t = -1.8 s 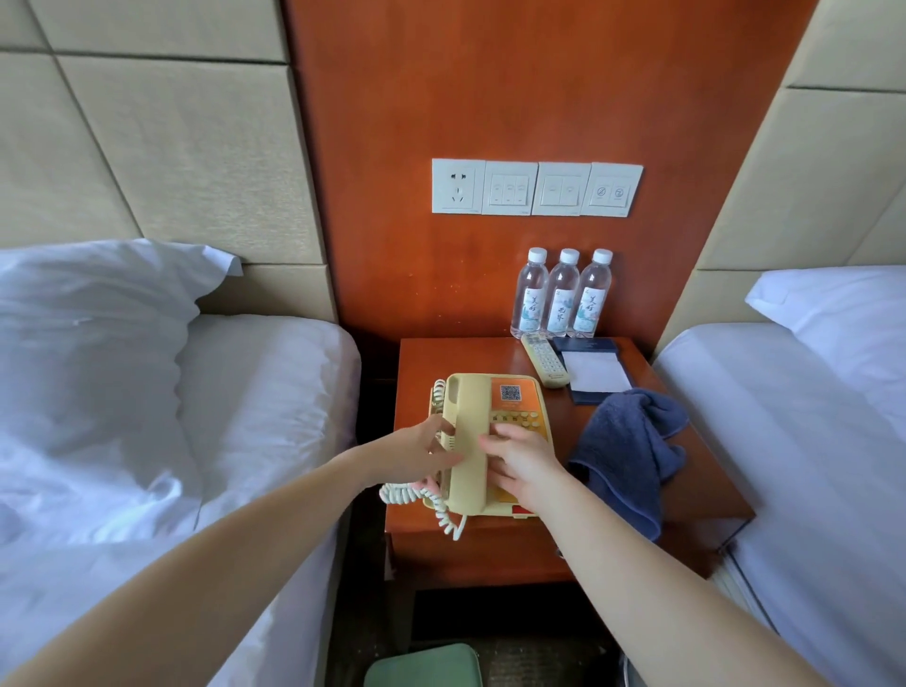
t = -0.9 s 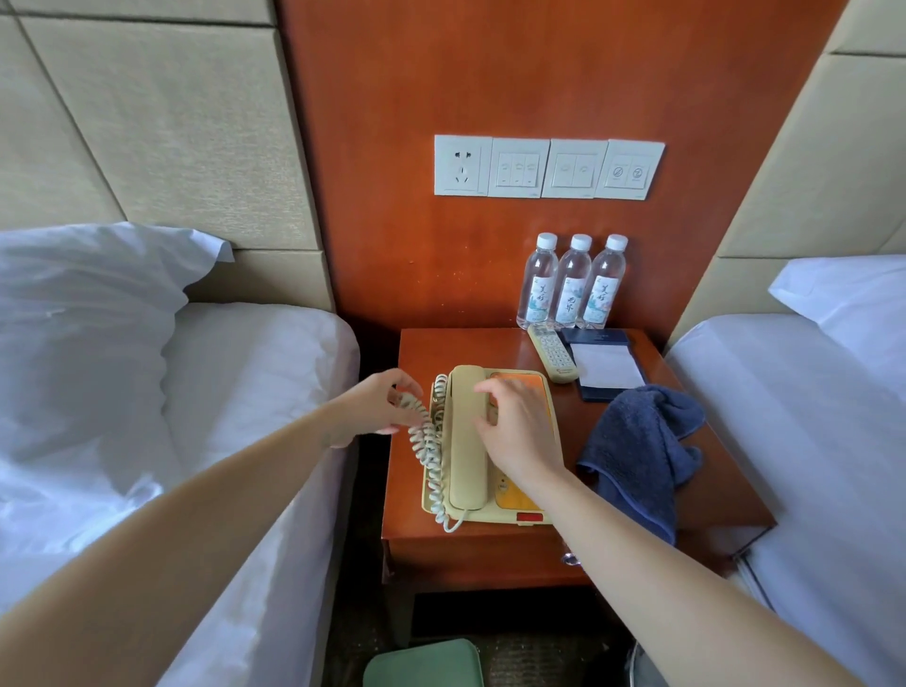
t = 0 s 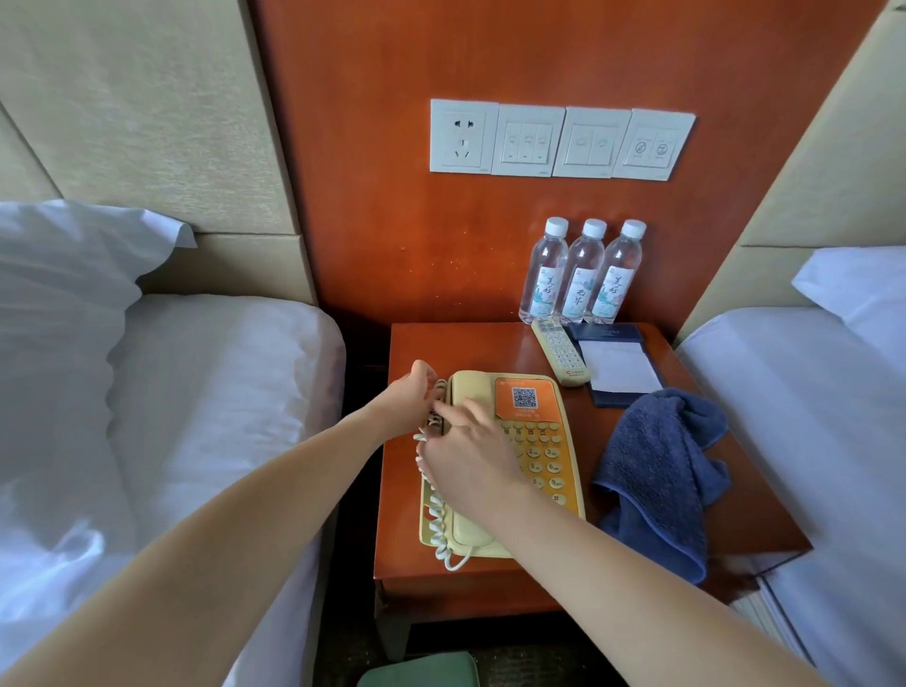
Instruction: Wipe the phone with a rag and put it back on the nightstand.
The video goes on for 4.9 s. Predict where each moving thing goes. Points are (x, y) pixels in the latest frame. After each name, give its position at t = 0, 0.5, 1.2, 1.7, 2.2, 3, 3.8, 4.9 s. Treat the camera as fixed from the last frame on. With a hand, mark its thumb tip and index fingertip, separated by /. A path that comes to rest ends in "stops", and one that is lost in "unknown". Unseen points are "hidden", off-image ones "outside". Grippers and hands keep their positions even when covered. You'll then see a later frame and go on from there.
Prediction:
cream and orange corded telephone: (500, 462) (500, 462) (500, 463) (493, 400) (491, 343) stops
blue rag: (662, 475) (662, 475) (662, 475) (662, 475) (662, 475) (662, 475) (681, 496) (748, 522)
left hand: (439, 387)/(430, 381) (439, 380)/(444, 370) (485, 440)/(427, 449) (477, 387)/(443, 398) (475, 326)/(450, 340) (583, 397)/(591, 356) (499, 422)/(520, 398) (412, 443)/(423, 415)
right hand: (429, 445)/(432, 439) (415, 462)/(419, 435) (549, 457)/(556, 467) (538, 391)/(534, 401) (525, 348)/(519, 342) (597, 378)/(637, 368) (616, 435)/(660, 403) (728, 499)/(751, 494)

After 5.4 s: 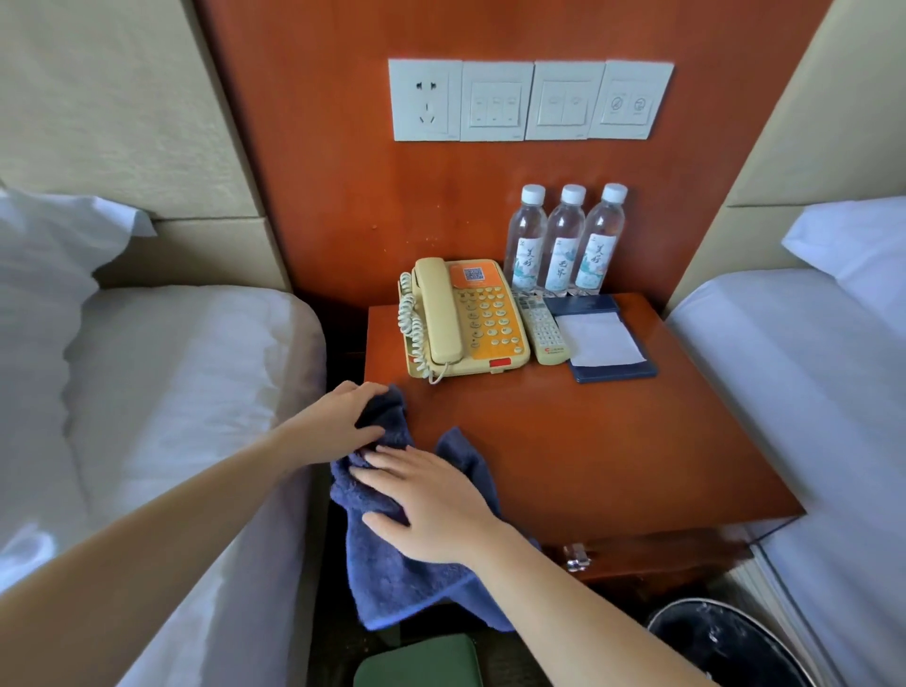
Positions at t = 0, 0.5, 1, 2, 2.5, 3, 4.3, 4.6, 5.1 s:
blue rag: (415, 521) (477, 479) (574, 346) (508, 500) (499, 454) (491, 456) (535, 453) (498, 495) outside
left hand: (382, 429)/(387, 384) (417, 377)/(426, 367) (428, 222)/(417, 221) (357, 494)/(352, 490) (388, 398)/(384, 395) (408, 424)/(385, 427) (490, 424)/(489, 430) (434, 465)/(432, 467) outside
right hand: (370, 505)/(356, 464) (524, 470)/(527, 447) (667, 304)/(683, 290) (664, 545)/(658, 543) (604, 402)/(600, 397) (518, 423)/(518, 407) (563, 439)/(572, 410) (527, 472)/(514, 446) outside/(514, 660)

